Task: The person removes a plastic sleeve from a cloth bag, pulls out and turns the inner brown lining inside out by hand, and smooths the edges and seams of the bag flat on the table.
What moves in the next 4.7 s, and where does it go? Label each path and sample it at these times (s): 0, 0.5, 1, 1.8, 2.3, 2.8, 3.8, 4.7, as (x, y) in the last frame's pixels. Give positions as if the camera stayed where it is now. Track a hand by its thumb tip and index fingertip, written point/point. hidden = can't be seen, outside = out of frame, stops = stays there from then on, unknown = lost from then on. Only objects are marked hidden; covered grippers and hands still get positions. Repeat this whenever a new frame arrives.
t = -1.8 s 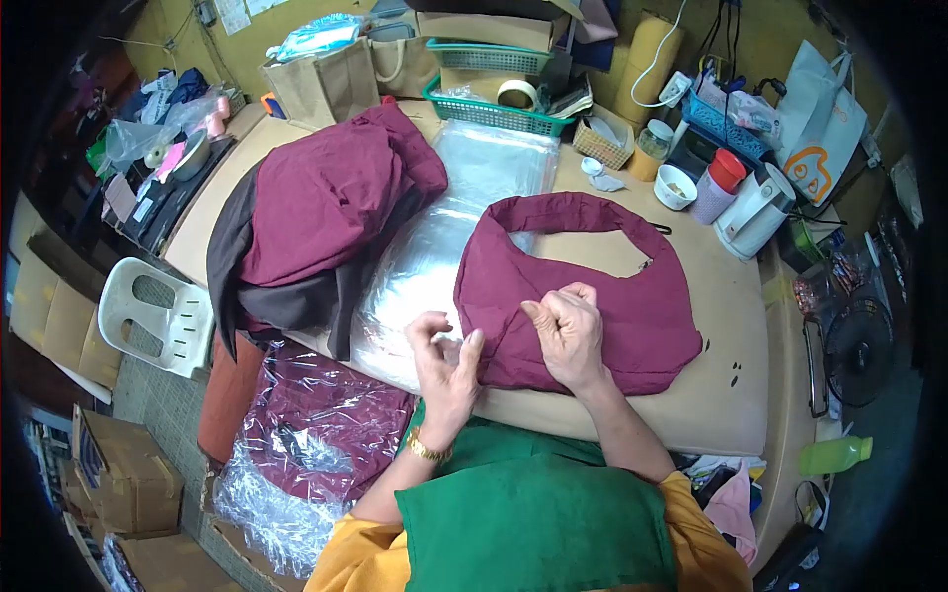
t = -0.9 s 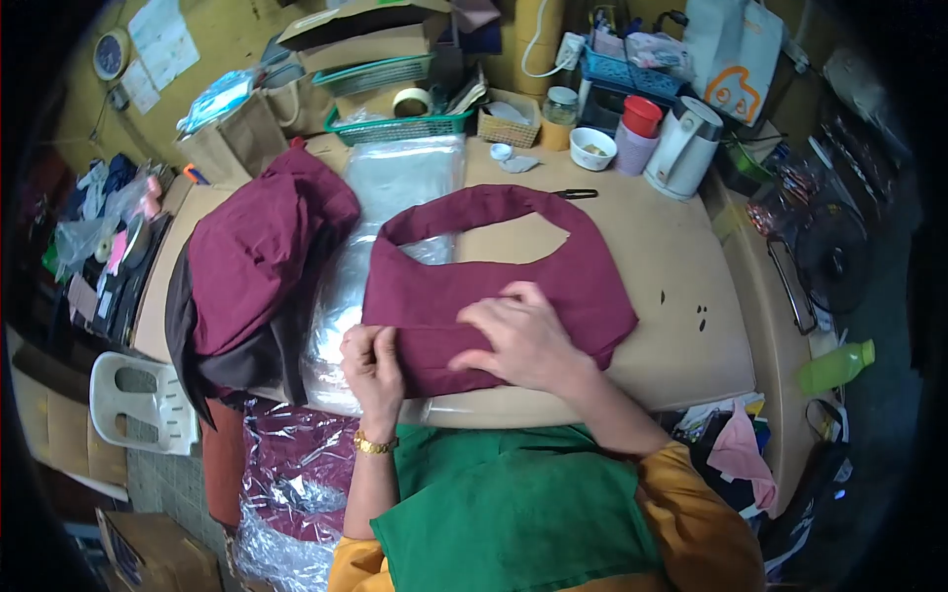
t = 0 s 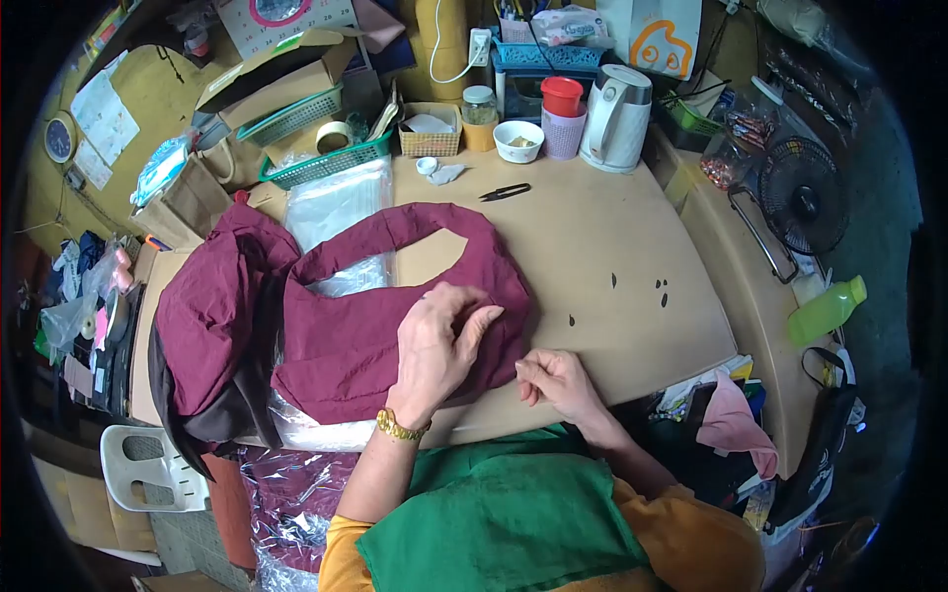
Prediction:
maroon cloth shoulder bag: (397, 326) (405, 327) (409, 324) (427, 321) (431, 313) (422, 309) (424, 309) (437, 327)
left hand: (489, 308)/(475, 307) (495, 293)/(479, 297) (491, 290)/(477, 296) (352, 386)/(341, 371) (377, 400)/(365, 391) (543, 407)/(551, 365) (354, 399)/(351, 385) (306, 391)/(284, 362)
right hand: (520, 361)/(520, 381) (530, 345)/(528, 363) (539, 352)/(544, 370) (547, 337)/(554, 324) (550, 326)/(558, 319) (529, 335)/(533, 322) (498, 345)/(495, 320) (496, 357)/(490, 297)

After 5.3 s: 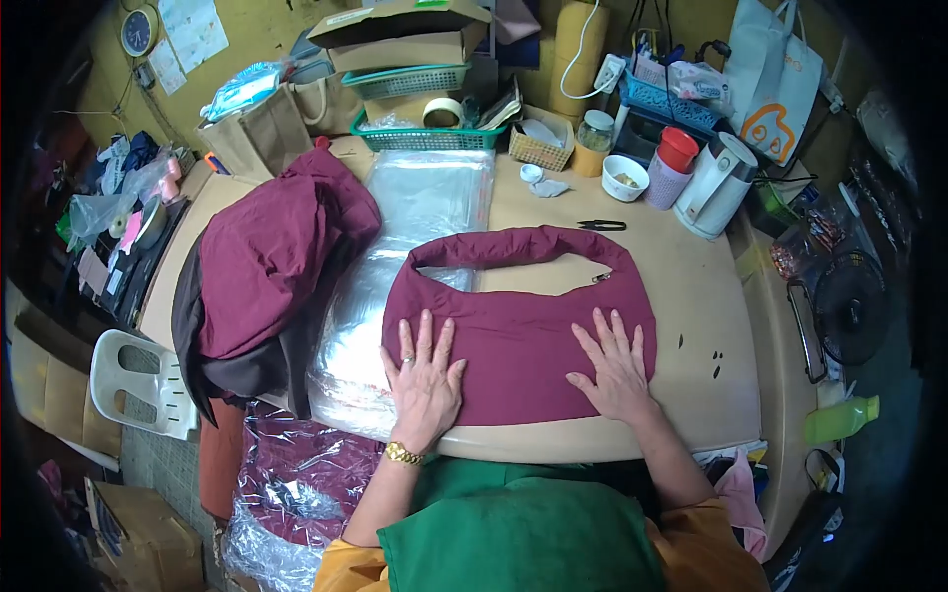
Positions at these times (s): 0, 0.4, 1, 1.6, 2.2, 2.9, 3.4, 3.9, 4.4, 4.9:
small white wiping cloth: (548, 188) (548, 188) (548, 188) (548, 188) (548, 188) (548, 188) (548, 188) (541, 187) (544, 321) (529, 313)
left hand: (461, 364)/(448, 321) (476, 430)/(480, 407) (509, 339)/(490, 294) (425, 305)/(399, 268) (453, 252)/(472, 268) (385, 278)/(402, 268) (543, 381)/(534, 331) (542, 384)/(533, 336) (544, 389)/(536, 338) unknown
right hand: (569, 378)/(579, 326) (569, 375)/(577, 327) (518, 372)/(528, 318) (563, 310)/(587, 265) (552, 303)/(572, 277) (625, 272)/(606, 265) (554, 301)/(551, 286) (548, 193)/(547, 190) (548, 336)/(548, 327) (537, 328)/(535, 326)

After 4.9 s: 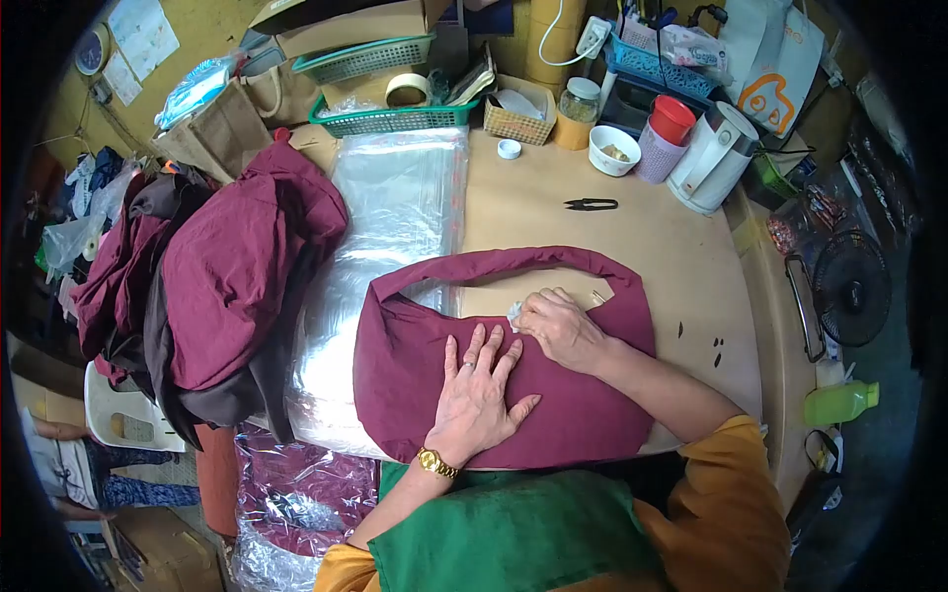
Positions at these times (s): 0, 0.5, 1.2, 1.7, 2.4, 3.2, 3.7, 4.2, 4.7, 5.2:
small white wiping cloth: (515, 314) (498, 314) (496, 308) (508, 311) hidden hidden hidden hidden hidden hidden
right hand: (526, 329)/(523, 326) (509, 330)/(504, 326) (509, 327)/(507, 322) (514, 334)/(516, 327) (522, 319)/(519, 315) (507, 336)/(505, 341) (519, 337)/(521, 339) (517, 324)/(515, 327) (515, 335)/(515, 336) (506, 336)/(505, 338)

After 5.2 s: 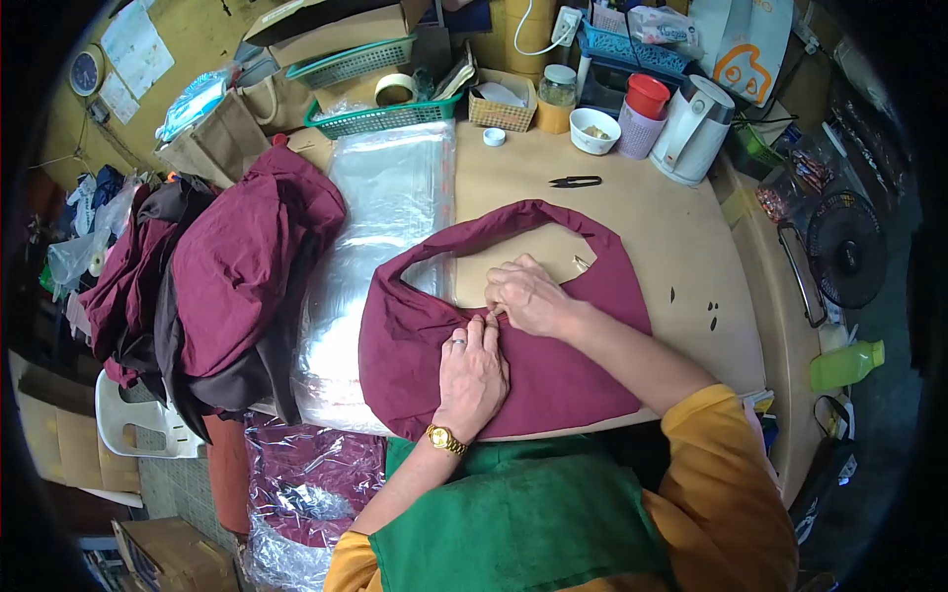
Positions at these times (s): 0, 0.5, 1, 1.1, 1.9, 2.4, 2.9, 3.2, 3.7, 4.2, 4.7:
maroon cloth shoulder bag: (504, 352) (504, 351) (504, 351) (504, 352) (504, 349) (503, 344) (489, 339) (483, 339) (493, 340) (506, 344) (496, 336)
small white wiping cloth: hidden hidden hidden hidden (495, 306) (527, 313) (539, 288) (539, 290) (547, 292) (573, 179) (512, 138)
left hand: (498, 354)/(491, 315) (496, 354)/(489, 316) (498, 354)/(490, 315) (496, 355)/(487, 316) (490, 353)/(472, 297) (492, 350)/(466, 304) (489, 431)/(499, 382) (395, 423)/(397, 416) (492, 438)/(476, 374) (452, 334)/(439, 306) (427, 297)/(407, 282)
right hand: (499, 307)/(498, 309) (517, 307)/(515, 314) (508, 309)/(508, 314) (502, 309)/(502, 313) (498, 347)/(493, 344) (533, 339)/(533, 323) (547, 309)/(549, 294) (548, 309)/(549, 295) (557, 312)/(558, 296) (576, 182)/(577, 170) (529, 278)/(532, 259)

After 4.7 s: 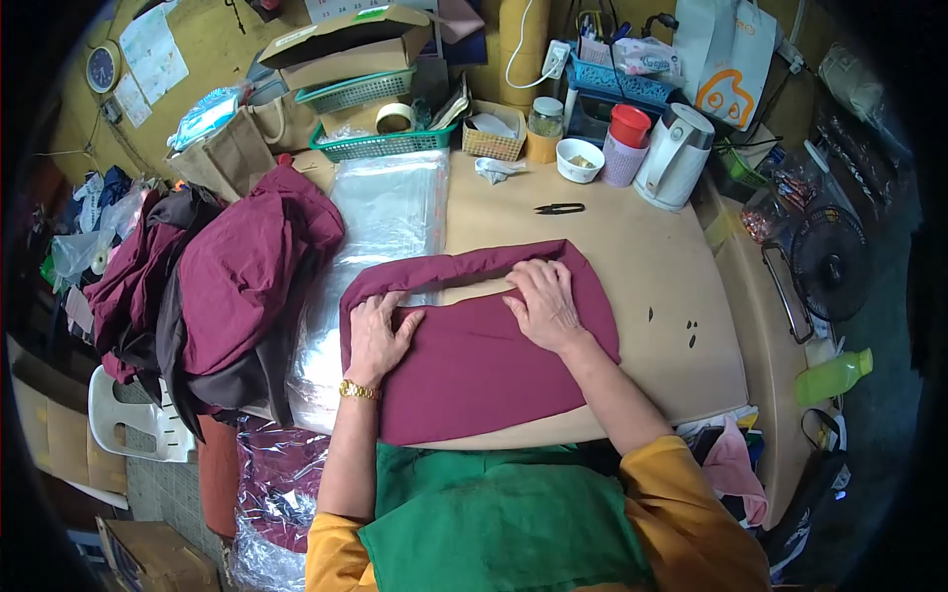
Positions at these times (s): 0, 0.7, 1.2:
maroon cloth shoulder bag: (478, 349) (487, 362) (480, 371)
left hand: (416, 312)/(398, 298) (432, 347)/(448, 312) (411, 329)/(402, 315)
right hand: (511, 297)/(512, 279) (525, 292)/(531, 291) (502, 180)/(488, 174)

